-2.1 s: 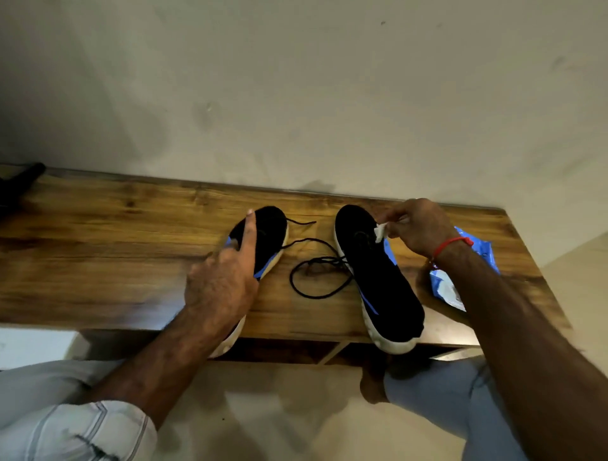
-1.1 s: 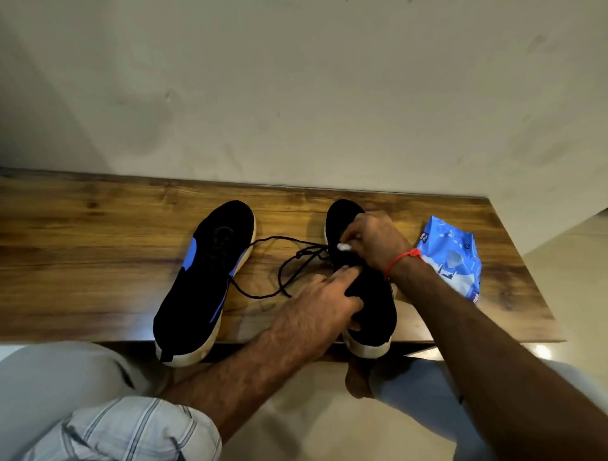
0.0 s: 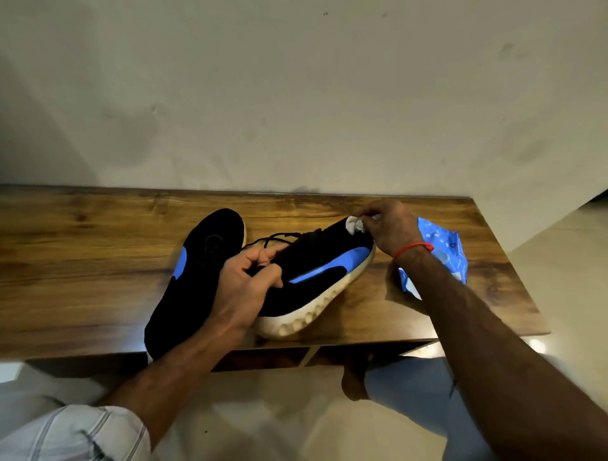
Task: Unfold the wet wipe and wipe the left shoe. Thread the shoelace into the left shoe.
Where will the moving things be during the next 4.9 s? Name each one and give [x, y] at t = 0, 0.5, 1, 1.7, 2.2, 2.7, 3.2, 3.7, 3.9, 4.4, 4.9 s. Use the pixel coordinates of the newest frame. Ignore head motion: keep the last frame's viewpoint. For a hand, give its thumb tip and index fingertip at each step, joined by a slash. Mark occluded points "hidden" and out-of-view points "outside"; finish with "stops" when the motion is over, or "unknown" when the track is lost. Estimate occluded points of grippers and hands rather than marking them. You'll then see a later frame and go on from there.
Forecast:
black and blue sneaker: [193, 280] [193, 280] [193, 280] [193, 280] [193, 280] [185, 297] [202, 307] [201, 305] [202, 306] stops
black and blue sneaker: [313, 276] [296, 258] [316, 272] [335, 272] [308, 270] stops
crumpled white wet wipe: [354, 224] [294, 253] [366, 229] [429, 237] [436, 291] stops
black shoelace: [255, 242] [255, 242] [255, 242] [255, 242] [255, 242] [255, 242] [232, 260] [226, 244] [257, 249] [232, 213] [223, 235]
left hand: [279, 279]/[271, 284] [266, 257]/[265, 260] [323, 293]/[305, 291] [334, 277]/[329, 258] [191, 184]/[207, 178] [196, 280]/[197, 256] [214, 298]/[210, 267] [217, 264]/[214, 263] [209, 263]/[207, 265] [210, 256]/[208, 260] [210, 251]/[210, 268]
right hand: [361, 219]/[354, 217] [303, 259]/[295, 259] [372, 221]/[360, 219] [438, 231]/[436, 227] [393, 215]/[389, 212] [199, 283]/[202, 248] [230, 259]/[229, 259] [224, 225]/[221, 214] [288, 246]/[291, 243] [243, 243]/[235, 188] [213, 246]/[230, 231]

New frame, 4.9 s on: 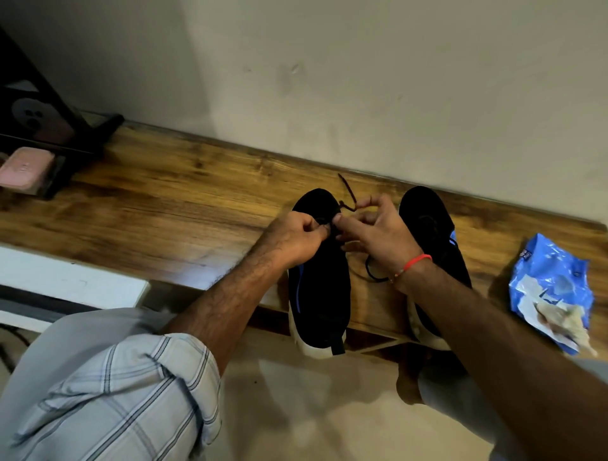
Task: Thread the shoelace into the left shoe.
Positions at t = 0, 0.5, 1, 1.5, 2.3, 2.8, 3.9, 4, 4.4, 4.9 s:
black and blue sneaker: [320, 273] [319, 274] [330, 287] [330, 272] [321, 265] stops
black shoelace: [342, 209] [336, 227] [334, 222] [343, 210] [333, 182] [357, 221] [346, 224] [349, 215] [334, 212] [271, 214]
left hand: [329, 222]/[324, 239] [317, 221]/[320, 228] [333, 205]/[331, 224] [304, 180]/[312, 188] [277, 177]/[283, 157] [314, 211]/[312, 210] [319, 215]/[333, 212] [323, 204]/[337, 202] [267, 145]/[259, 140] [325, 247]/[310, 238]
right hand: [335, 218]/[351, 206] [340, 230]/[340, 235] [337, 216]/[331, 226] [379, 205]/[384, 218] [378, 189]/[371, 199] [386, 197]/[405, 177] [353, 225]/[350, 210] [360, 210]/[362, 199] [408, 181]/[418, 167] [329, 245]/[344, 232]

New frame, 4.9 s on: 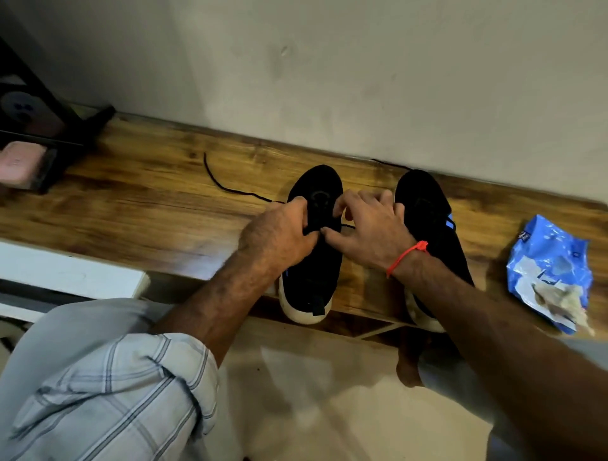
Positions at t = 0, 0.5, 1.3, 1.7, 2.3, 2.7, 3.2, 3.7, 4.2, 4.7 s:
black and blue sneaker: [313, 245] [315, 246] [323, 250] [327, 251] [328, 251] [330, 252] [331, 253] [331, 254] [328, 255] [326, 253]
black shoelace: [266, 200] [266, 200] [250, 202] [297, 208] [293, 210] [292, 219] [307, 223] [242, 210] [237, 210] [359, 213]
left hand: [319, 233]/[303, 224] [300, 223]/[285, 225] [300, 210]/[315, 191] [296, 183]/[293, 190] [292, 169]/[286, 177] [296, 181]/[284, 187] [324, 201]/[314, 204] [337, 233]/[313, 233] [325, 225]/[313, 233] [324, 222]/[314, 222]
right hand: [323, 231]/[338, 217] [343, 218]/[357, 230] [343, 225]/[357, 235] [350, 226]/[365, 238] [352, 227]/[365, 239] [354, 226]/[368, 240] [353, 228]/[370, 238] [343, 230]/[339, 217] [338, 232]/[335, 218] [341, 212]/[348, 205]

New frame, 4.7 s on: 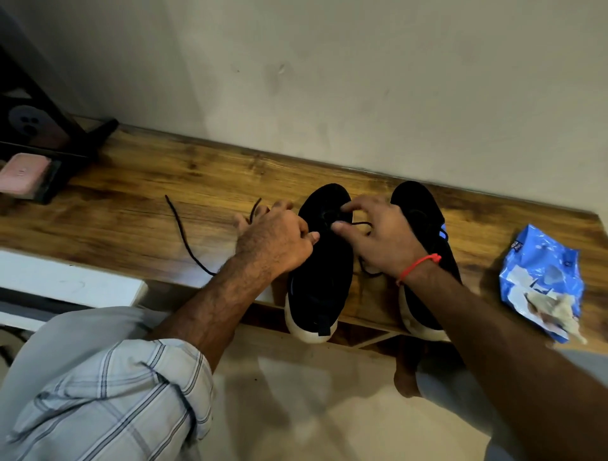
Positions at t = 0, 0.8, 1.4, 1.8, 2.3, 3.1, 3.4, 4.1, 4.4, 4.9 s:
black shoelace: [353, 223] [360, 210] [372, 222] [320, 232] [340, 239] [309, 210] [291, 232] [286, 250] [216, 215] [360, 229]
left hand: [320, 232]/[310, 232] [319, 233]/[309, 234] [320, 232]/[306, 238] [303, 231]/[287, 237] [336, 234]/[331, 235] [321, 216]/[319, 188] [297, 197]/[290, 194] [312, 217]/[281, 191] [313, 232]/[294, 243] [314, 235]/[306, 238]
right hand: [336, 223]/[342, 215] [373, 191]/[380, 195] [377, 191]/[399, 176] [352, 231]/[363, 248] [347, 236]/[357, 251] [346, 235]/[358, 249] [345, 230]/[356, 247] [346, 234]/[359, 245] [349, 241]/[334, 228] [361, 211]/[364, 221]

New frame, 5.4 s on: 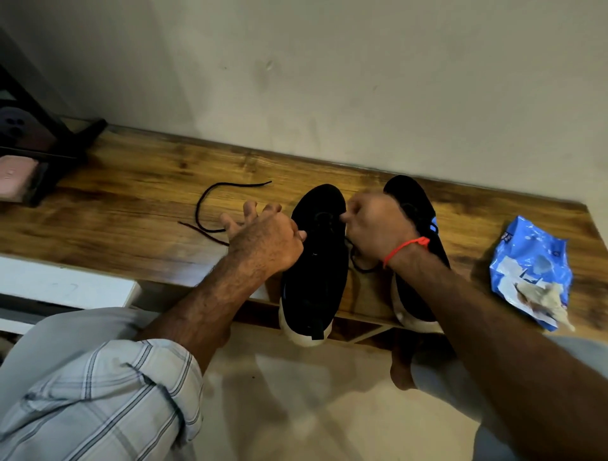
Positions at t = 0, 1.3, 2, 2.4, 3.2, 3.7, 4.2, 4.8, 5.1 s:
black and blue sneaker: [314, 265] [320, 264] [317, 266] [321, 262] [318, 266] [315, 268] [315, 274] [319, 279] [322, 277]
black shoelace: [344, 226] [353, 221] [348, 213] [352, 218] [367, 206] [322, 228] [326, 233] [330, 236] [279, 237]
left hand: [305, 231]/[297, 233] [304, 235]/[297, 235] [304, 236]/[295, 236] [304, 235]/[297, 235] [300, 241]/[297, 237] [293, 244]/[274, 240] [322, 243]/[324, 225] [331, 243]/[325, 233] [281, 200]/[276, 180]
right hand: [341, 216]/[350, 223] [363, 186]/[371, 186] [329, 216]/[339, 203] [351, 198]/[360, 202] [377, 171]/[387, 155] [338, 239]/[343, 237] [331, 238]/[340, 249] [340, 241]/[349, 254] [344, 241]/[351, 253]

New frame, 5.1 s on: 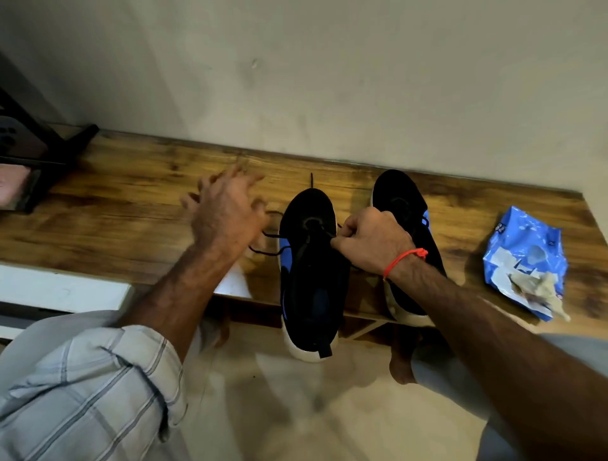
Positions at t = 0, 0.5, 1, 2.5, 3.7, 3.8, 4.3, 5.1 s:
black shoelace: [271, 236] [266, 241] [277, 247] [256, 251] [211, 214] [211, 212] [229, 210] [339, 215]
left hand: [271, 198]/[265, 179] [255, 197]/[243, 193] [293, 215]/[281, 214] [252, 206]/[240, 186] [297, 239]/[287, 237] [295, 240]/[283, 237] [295, 240]/[282, 237] [295, 240]/[280, 242]
right hand: [334, 238]/[342, 249] [339, 237]/[347, 248] [341, 238]/[345, 248] [338, 241]/[349, 250] [307, 246]/[316, 230] [304, 248]/[310, 240] [303, 244]/[310, 232] [349, 184]/[362, 187]

